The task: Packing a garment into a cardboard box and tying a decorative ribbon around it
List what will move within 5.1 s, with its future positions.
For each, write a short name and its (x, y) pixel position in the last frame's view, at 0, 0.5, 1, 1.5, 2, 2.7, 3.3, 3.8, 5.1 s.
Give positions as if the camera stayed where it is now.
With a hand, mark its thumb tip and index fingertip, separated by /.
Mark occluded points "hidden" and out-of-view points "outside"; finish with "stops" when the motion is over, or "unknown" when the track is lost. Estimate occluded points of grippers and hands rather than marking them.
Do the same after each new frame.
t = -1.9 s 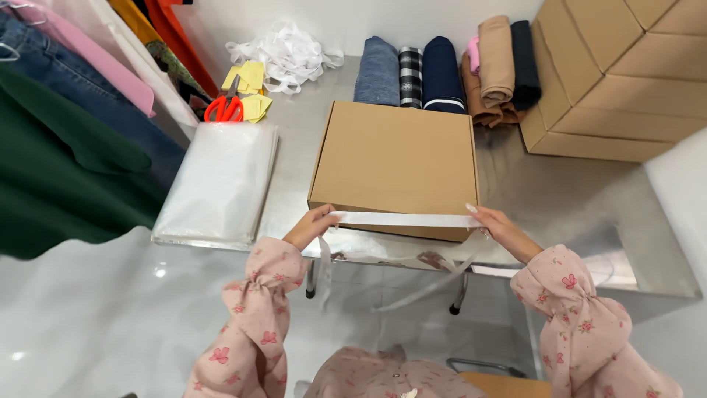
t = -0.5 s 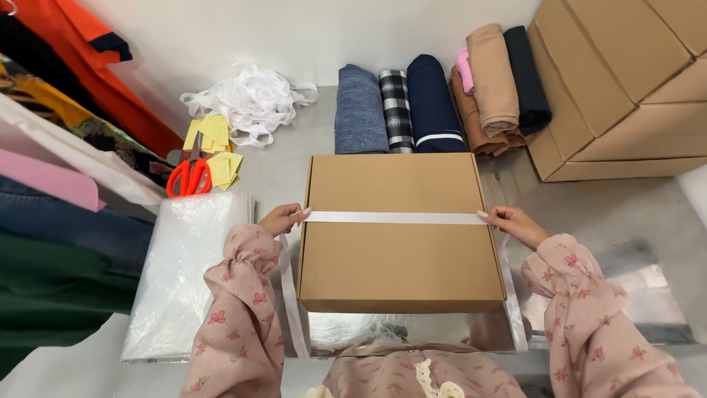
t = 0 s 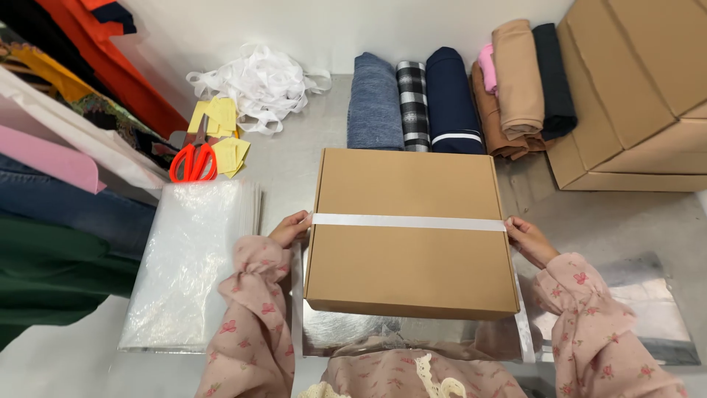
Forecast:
flat brown cardboard box: (410, 230) (408, 232) (422, 241) (446, 201) (441, 172) (455, 162) stops
long white ribbon: (409, 222) (408, 223) (416, 213) (538, 261) (500, 223) (502, 215) (493, 221) (484, 211) (446, 211)
left hand: (314, 216)/(313, 226) (314, 215)/(314, 226) (310, 230)/(316, 240) (311, 235)/(315, 238) (349, 215)/(359, 217) (347, 214)/(350, 221) (346, 215)/(364, 223) (360, 209)/(364, 207) (424, 205)/(428, 204)
right hand: (503, 219)/(500, 228) (497, 232)/(487, 226) (515, 229)/(504, 225) (538, 218)/(533, 224) (501, 196)/(491, 195) (504, 186)/(496, 185) (494, 194)/(495, 194) (482, 196)/(481, 189) (464, 202)/(459, 198)

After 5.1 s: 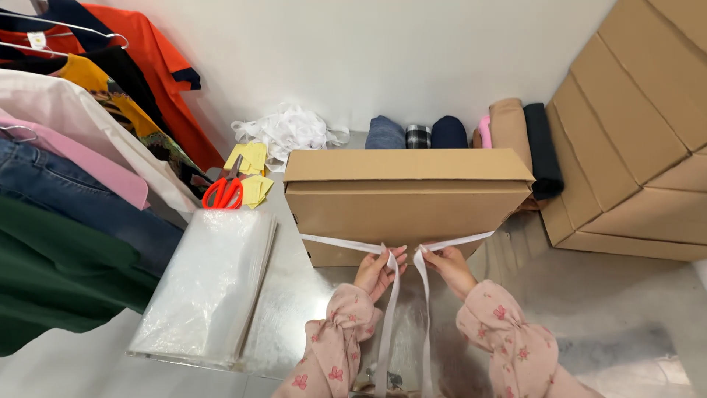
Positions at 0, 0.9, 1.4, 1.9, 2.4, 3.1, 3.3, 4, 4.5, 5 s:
long white ribbon: (404, 254) (396, 257) (394, 259) (396, 260) (410, 258) (397, 247) (399, 245) (401, 247) (401, 241) (409, 238)
left hand: (386, 247)/(392, 248) (395, 247)/(402, 255) (396, 251)/(400, 257) (399, 251)/(405, 258) (410, 249)/(414, 254) (401, 237)/(396, 243) (406, 234)/(396, 247) (402, 239)/(392, 251) (400, 234)/(389, 242) (407, 235)/(399, 245)
right hand: (417, 247)/(416, 244) (401, 250)/(401, 249) (402, 254)/(402, 253) (450, 243)/(446, 240) (430, 258)/(433, 259) (433, 299)/(431, 296) (475, 290)/(469, 294) (411, 250)/(409, 247) (409, 245)/(409, 248) (412, 237)/(411, 238)

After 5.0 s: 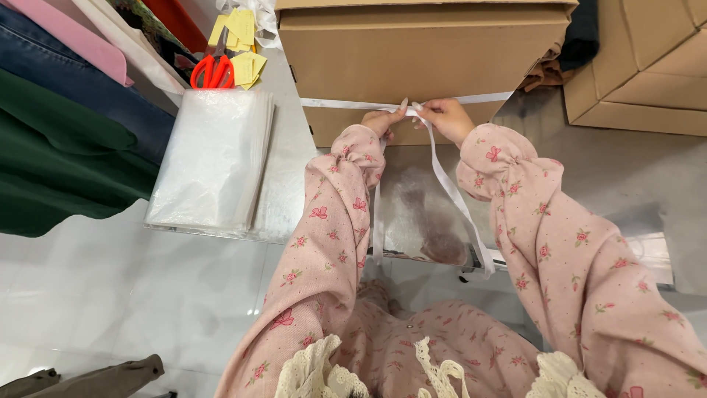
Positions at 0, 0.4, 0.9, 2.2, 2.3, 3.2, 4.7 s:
left hand: (408, 107)/(400, 121) (411, 111)/(405, 120) (409, 117)/(403, 119) (422, 119)/(410, 113) (412, 114)/(410, 110) (418, 112)/(399, 116) (410, 117)/(407, 106)
right hand: (414, 110)/(413, 113) (418, 105)/(418, 110) (425, 109)/(424, 111) (424, 100)/(418, 105) (423, 100)/(420, 104) (424, 105)/(420, 110) (428, 99)/(424, 106)

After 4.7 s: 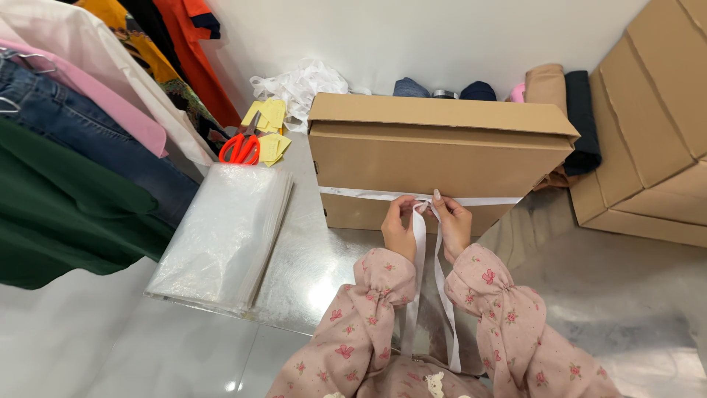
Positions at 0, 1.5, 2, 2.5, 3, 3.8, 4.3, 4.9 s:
long white ribbon: (423, 205) (421, 199) (419, 194) (417, 198) (412, 195) (428, 201) (422, 198) (424, 191)
left hand: (416, 207)/(414, 197) (412, 220)/(406, 203) (415, 198)/(412, 195) (404, 200)/(411, 194) (402, 192)/(412, 187) (422, 187)/(437, 186) (418, 185)/(430, 181) (461, 125)/(465, 125)
right hand: (434, 191)/(430, 196) (428, 188)/(426, 193) (428, 186)/(425, 189) (429, 188)/(425, 193) (422, 201)/(425, 200) (412, 207)/(416, 212) (407, 211)/(413, 209) (411, 202)/(413, 205)

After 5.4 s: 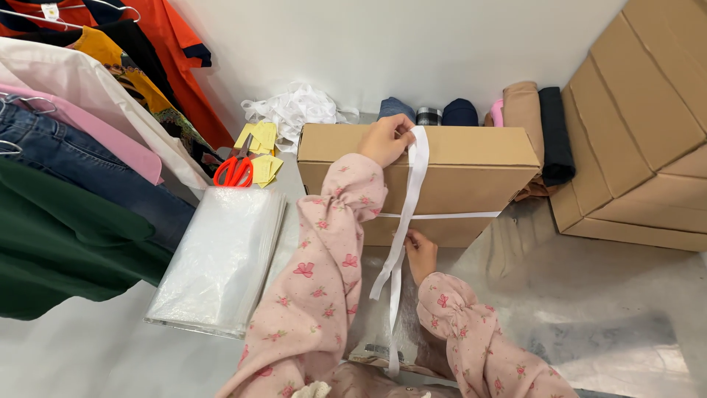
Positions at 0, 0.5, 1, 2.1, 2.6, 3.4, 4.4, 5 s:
flat brown cardboard box: (411, 185) (411, 185) (411, 185) (411, 179) (406, 182) (405, 185) (384, 171) (355, 173)
long white ribbon: (405, 217) (403, 214) (404, 214) (408, 211) (411, 213) (408, 215) (383, 201) (328, 237)
left hand: (412, 138)/(415, 136) (414, 132)/(419, 133) (417, 128)/(419, 123) (414, 144)/(420, 121) (423, 172)/(420, 121) (427, 189)/(418, 130) (354, 176)/(323, 119) (272, 226)/(260, 152)
right hand: (405, 238)/(400, 232) (409, 244)/(413, 240) (405, 243)/(402, 239) (402, 261)/(397, 254) (406, 259)/(402, 252) (404, 261)/(398, 255) (441, 245)/(425, 241) (427, 228)/(423, 212)

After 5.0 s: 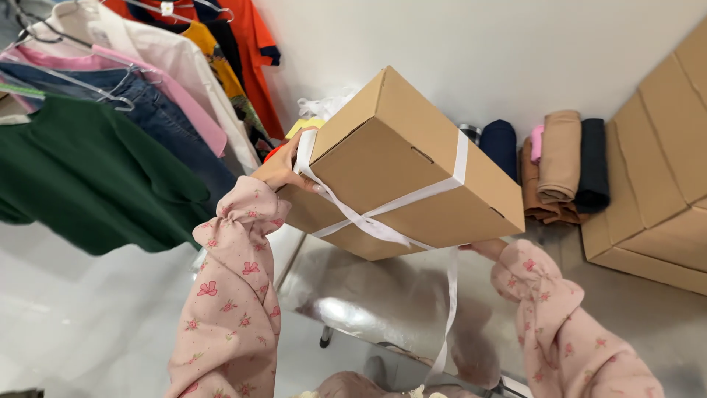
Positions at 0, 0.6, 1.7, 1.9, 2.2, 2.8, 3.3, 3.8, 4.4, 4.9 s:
flat brown cardboard box: (395, 171) (410, 239) (405, 260) (407, 261) (403, 251) stops
long white ribbon: (365, 220) (352, 222) (405, 241) (402, 244) (402, 243) (407, 233) stops
left hand: (323, 193)/(322, 129) (352, 267)/(368, 189) (388, 311)/(406, 304) (392, 323)/(401, 307) (384, 299)/(399, 286) (408, 230)/(410, 212) (415, 207)/(418, 194) (386, 270)/(388, 264) (387, 270)/(386, 265) (398, 234)/(397, 226)
right hand: (458, 231)/(455, 217) (440, 189)/(441, 189) (421, 192)/(421, 186) (421, 202)/(421, 198) (416, 203)/(418, 201) (415, 218)/(416, 211) (394, 231)/(399, 224) (391, 229)/(397, 224) (388, 225)/(394, 226) (394, 231)/(400, 228)

